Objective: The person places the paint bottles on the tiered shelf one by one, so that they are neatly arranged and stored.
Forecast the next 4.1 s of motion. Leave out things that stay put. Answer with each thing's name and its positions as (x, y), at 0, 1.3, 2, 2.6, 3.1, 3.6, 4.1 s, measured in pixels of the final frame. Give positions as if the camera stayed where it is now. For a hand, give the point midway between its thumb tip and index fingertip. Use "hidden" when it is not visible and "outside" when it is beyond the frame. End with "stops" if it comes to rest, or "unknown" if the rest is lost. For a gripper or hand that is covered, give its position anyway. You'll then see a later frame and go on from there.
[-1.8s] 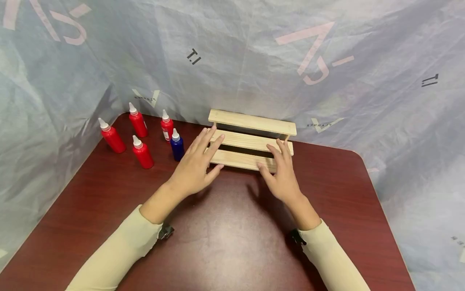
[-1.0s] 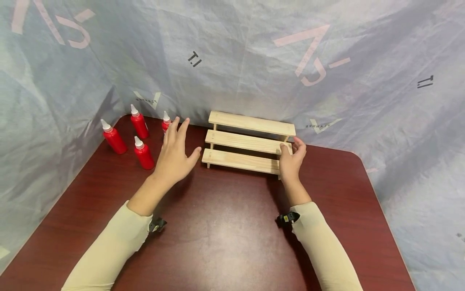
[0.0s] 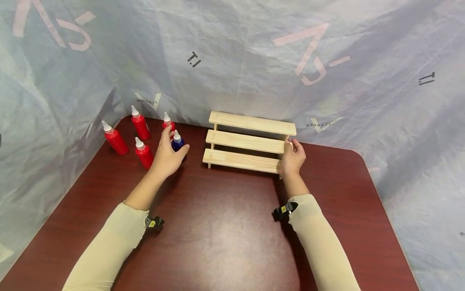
blue paint bottle with white cap: (179, 145) (184, 145) (193, 134) (200, 130) (208, 129) (212, 127) (217, 127)
left hand: (181, 134) (190, 139) (196, 128) (204, 123) (208, 120) (212, 118) (218, 118)

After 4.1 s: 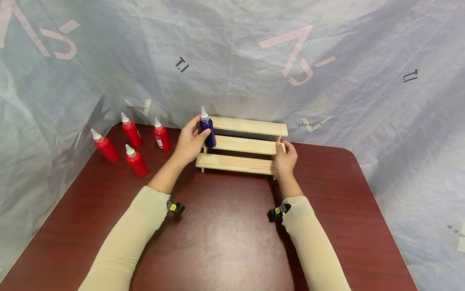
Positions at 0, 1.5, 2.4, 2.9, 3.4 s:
left hand: (209, 122) (216, 122) (211, 124) (211, 128) (208, 132)

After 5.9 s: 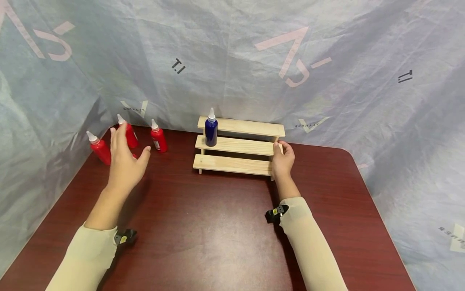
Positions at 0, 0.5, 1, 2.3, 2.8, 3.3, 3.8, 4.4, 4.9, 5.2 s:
red paint bottle with white cap: (131, 162) (131, 162) (136, 166) (145, 160) (156, 156) (165, 154) (172, 154) (179, 154) (186, 154) (189, 153)
left hand: (140, 134) (128, 140) (134, 148) (142, 141) (152, 139) (163, 139) (171, 141) (177, 140) (182, 141) (185, 140)

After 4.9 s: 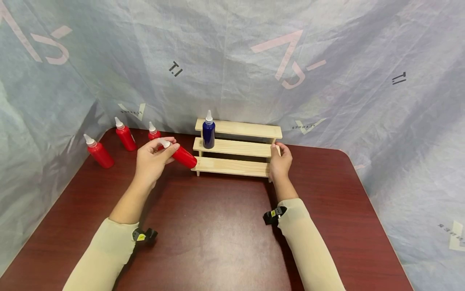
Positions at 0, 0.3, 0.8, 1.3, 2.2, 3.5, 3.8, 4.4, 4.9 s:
red paint bottle with white cap: (182, 155) (186, 155) (193, 155) (202, 156) (208, 154) (224, 147) (228, 145) (231, 143) (233, 141)
left hand: (179, 143) (183, 142) (193, 143) (203, 143) (214, 141) (233, 137) (237, 135) (241, 133) (243, 127)

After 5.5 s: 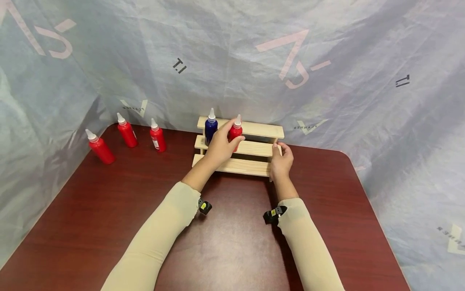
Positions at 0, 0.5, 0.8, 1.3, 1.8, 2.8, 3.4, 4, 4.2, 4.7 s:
left hand: (244, 127) (243, 130) (244, 132) (243, 132) (242, 133) (238, 142) (231, 149) (225, 150) (222, 147) (212, 138)

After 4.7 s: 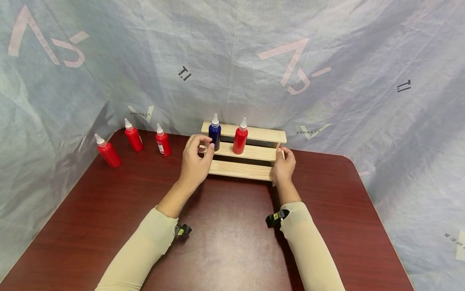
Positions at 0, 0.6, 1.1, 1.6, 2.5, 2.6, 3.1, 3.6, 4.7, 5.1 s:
left hand: (215, 142) (207, 139) (198, 132) (183, 128) (168, 127) (167, 127) (164, 130) (164, 133) stops

